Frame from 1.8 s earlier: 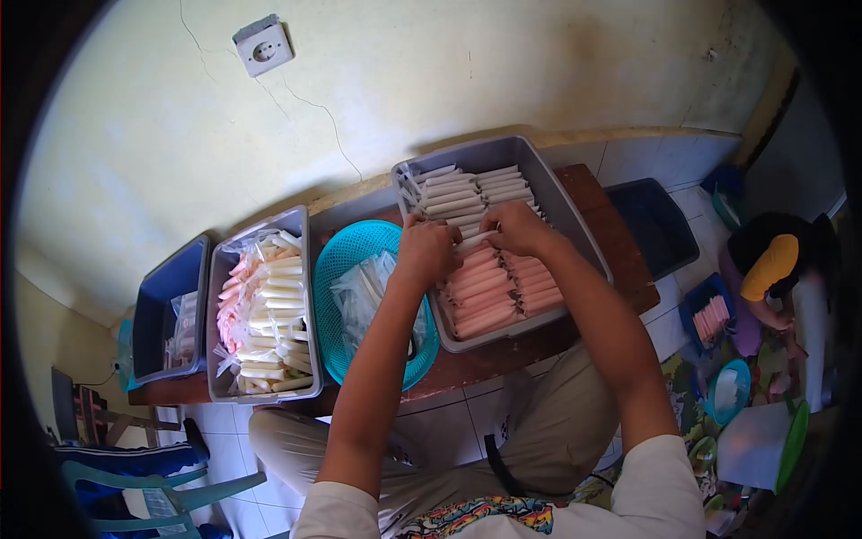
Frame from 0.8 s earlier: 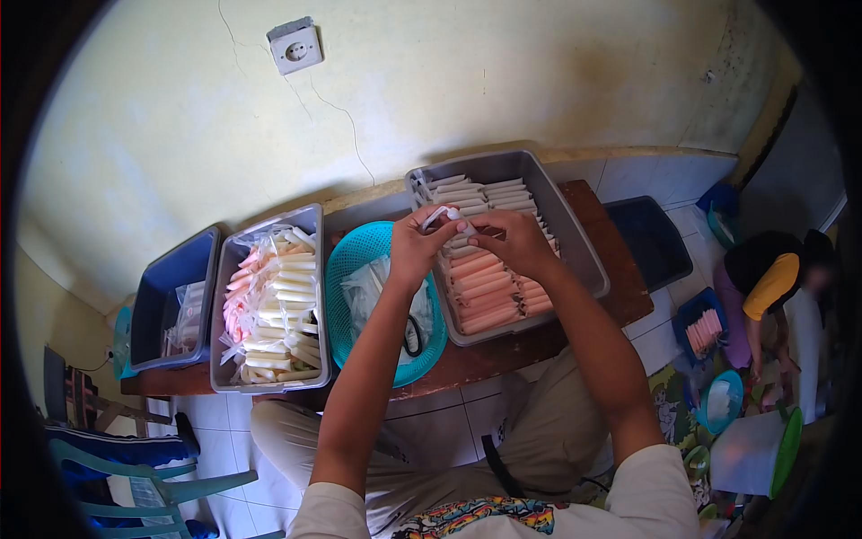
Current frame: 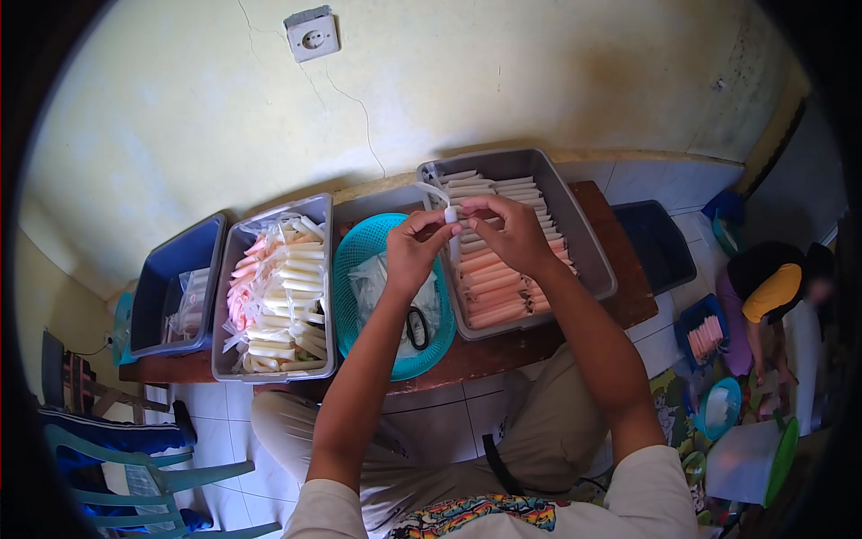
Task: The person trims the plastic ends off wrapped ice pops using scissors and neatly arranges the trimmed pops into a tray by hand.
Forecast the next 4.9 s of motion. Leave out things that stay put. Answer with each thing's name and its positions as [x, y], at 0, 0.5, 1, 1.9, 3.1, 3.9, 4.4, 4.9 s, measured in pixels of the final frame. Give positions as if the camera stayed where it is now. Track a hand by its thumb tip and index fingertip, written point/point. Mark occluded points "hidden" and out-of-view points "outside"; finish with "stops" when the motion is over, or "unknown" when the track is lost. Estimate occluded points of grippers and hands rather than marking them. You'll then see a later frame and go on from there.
black-handled scissors: [412, 317] [412, 317] [412, 317] [397, 308] [390, 301] stops
white wrapped ice pop: [453, 229] [415, 255] [365, 277] [341, 271] [329, 267] [345, 273] stops
left hand: [455, 228]/[450, 213] [422, 266]/[422, 244] [370, 288]/[368, 264] [349, 275]/[341, 254] [333, 271]/[325, 253] [345, 281]/[345, 258] stops
right hand: [469, 225]/[462, 205] [432, 223]/[428, 223] [395, 229]/[392, 231] [388, 333]/[400, 298] [378, 348]/[380, 277] [374, 336]/[380, 268] [367, 337]/[383, 274] [368, 331]/[386, 274]

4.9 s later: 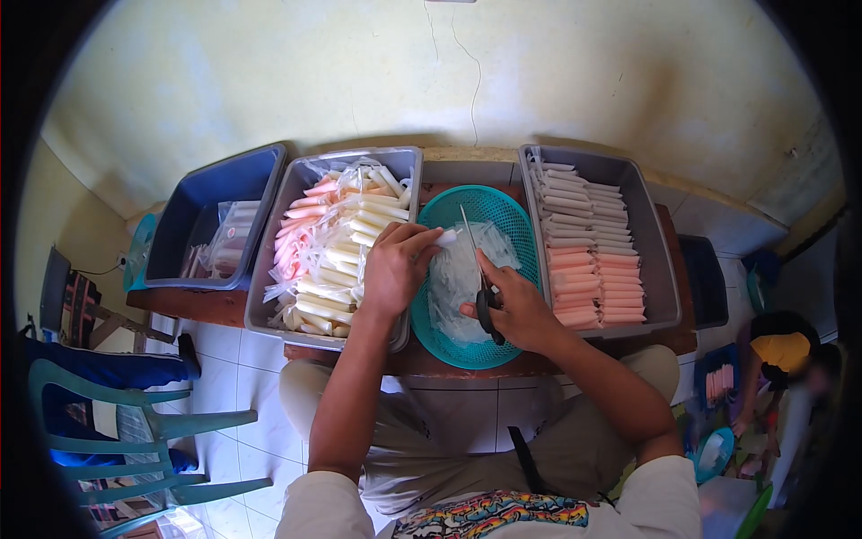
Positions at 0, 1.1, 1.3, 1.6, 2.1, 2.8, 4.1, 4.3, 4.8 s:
black-handled scissors: [482, 283] [475, 315] stops
white wrapped ice pop: [438, 241] [480, 225] [530, 210] [595, 195] [609, 209] [606, 211] hidden hidden hidden
left hand: [436, 251]/[439, 231] [482, 236]/[479, 188] [532, 208]/[519, 171] [593, 188]/[583, 171] [598, 215]/[604, 204] [590, 224]/[594, 217] [430, 208]/[429, 190] [365, 215]/[362, 200] [281, 228]/[283, 218]
right hand: [458, 312]/[481, 252] [488, 303]/[491, 268] [545, 254]/[553, 223] [604, 211]/[608, 195] [628, 212]/[624, 212] [624, 213]/[621, 215] [473, 212]/[470, 187] [407, 212]/[403, 188] [315, 219]/[307, 197]

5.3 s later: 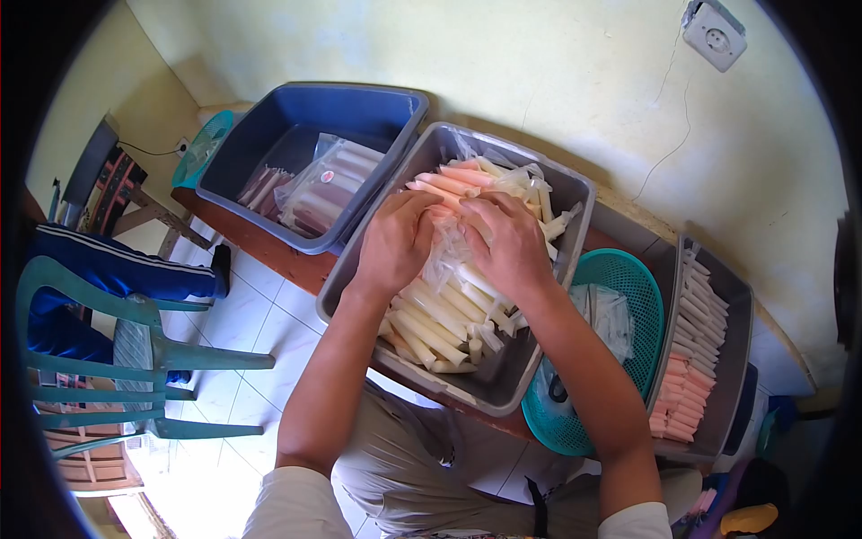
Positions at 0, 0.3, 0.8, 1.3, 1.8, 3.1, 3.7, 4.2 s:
pink wrapped ice pop: hidden hidden [456, 204] [471, 207] [470, 208] [471, 219] [474, 214] hidden
left hand: [426, 212]/[437, 197] [435, 207]/[442, 182] [437, 211]/[444, 189] [441, 212]/[451, 195] [449, 213]/[460, 195] [454, 222]/[461, 206] [454, 217]/[460, 204] [471, 209]/[479, 196]
right hand: [467, 226]/[466, 205] [480, 207]/[483, 182] [474, 215]/[475, 202] [496, 206]/[498, 193] [480, 219]/[482, 202] [480, 229]/[483, 212] [481, 228]/[484, 209] [503, 222]/[509, 198]

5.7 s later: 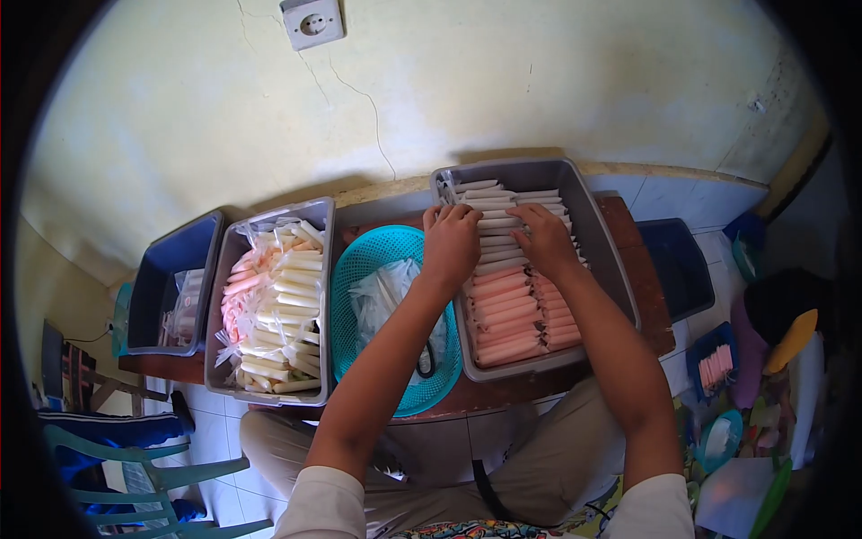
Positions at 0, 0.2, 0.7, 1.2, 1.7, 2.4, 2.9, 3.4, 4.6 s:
black-handled scissors: [424, 354] [424, 354] [424, 354] [424, 354] [424, 354] [424, 354] [424, 354] [424, 354] [405, 322]
white wrapped ice pop: [500, 224] [500, 224] [493, 231] [490, 232] [429, 261] [386, 310] [391, 323] [388, 322] [326, 297]
left hand: [473, 228]/[480, 216] [468, 232]/[475, 224] [468, 236]/[473, 230] [470, 235]/[474, 224] [431, 259]/[424, 237] [388, 316]/[383, 293] [403, 327]/[391, 310] [399, 329]/[392, 306] [339, 301]/[329, 279]
right hand: [514, 232]/[512, 211] [508, 233]/[506, 217] [506, 234]/[507, 223] [504, 241]/[501, 225] [435, 278]/[434, 256] [394, 322]/[398, 304] [387, 305]/[389, 296] [398, 286]/[405, 282] [388, 363]/[408, 312]

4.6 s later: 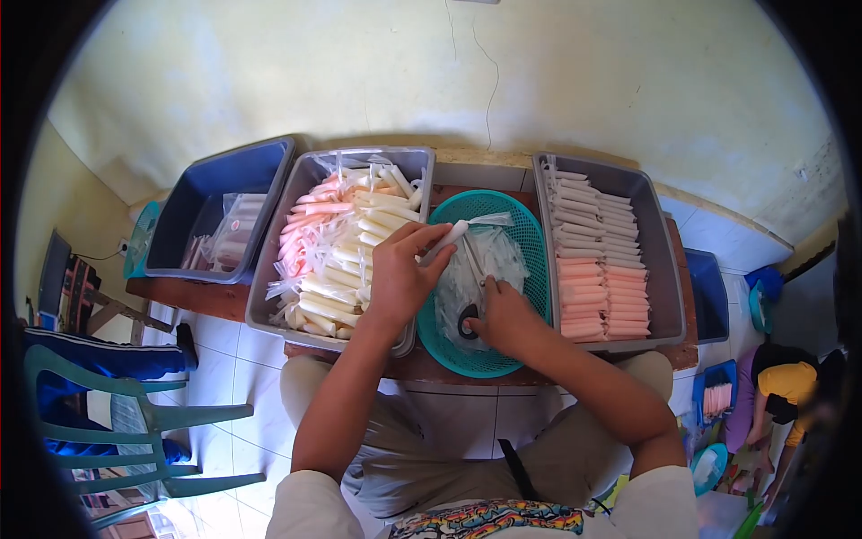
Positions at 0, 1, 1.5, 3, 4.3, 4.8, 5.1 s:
black-handled scissors: [477, 288] [491, 279] [500, 284] [496, 277] [497, 325] stops
white wrapped ice pop: [443, 243] [436, 238] [436, 238] [449, 249] [477, 259] [570, 246] [618, 236]
left hand: [451, 249]/[448, 225] [443, 244]/[441, 220] [439, 243]/[438, 220] [449, 258]/[454, 236] [480, 269]/[475, 225] [560, 242]/[552, 219] [608, 233]/[599, 217]
right hand: [468, 324]/[495, 278] [488, 326]/[499, 272] [480, 344]/[495, 258] [472, 315]/[497, 255] [496, 306]/[497, 271] [585, 268]/[589, 252] [639, 251]/[641, 239]

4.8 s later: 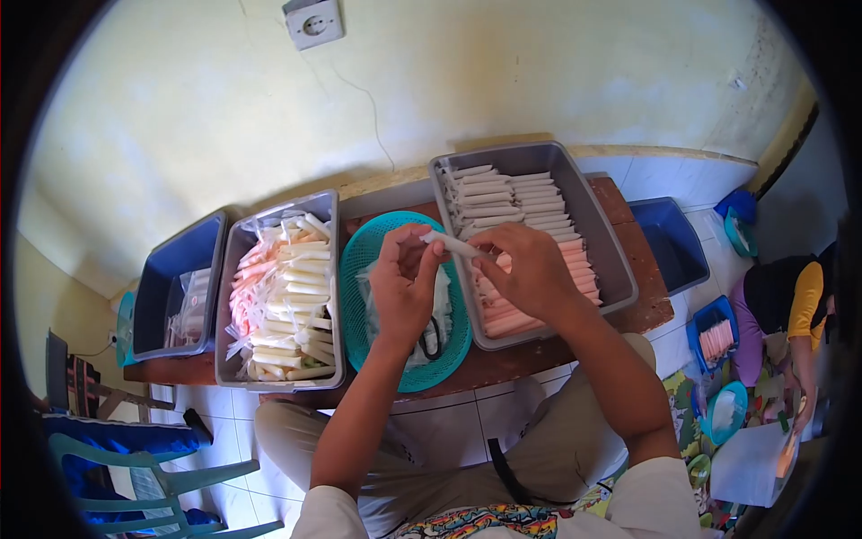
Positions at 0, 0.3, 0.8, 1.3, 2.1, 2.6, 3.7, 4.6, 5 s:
white wrapped ice pop: [457, 245] [520, 217] [541, 201] [539, 210] [540, 210] hidden hidden hidden hidden
left hand: [440, 246]/[425, 226] [504, 218]/[491, 206] [525, 215]/[526, 200] [528, 226]/[528, 208] [530, 238]/[529, 215] [531, 231]/[530, 211] [489, 242]/[488, 231] [491, 248]/[487, 237] [495, 228]/[489, 213]
right hand: [476, 263]/[477, 246] [546, 225]/[545, 212] [566, 198]/[560, 198] [559, 207]/[557, 210] [558, 204]/[556, 208] [560, 203]/[557, 208] [515, 238]/[513, 227] [520, 242]/[520, 232] [514, 232]/[514, 222]

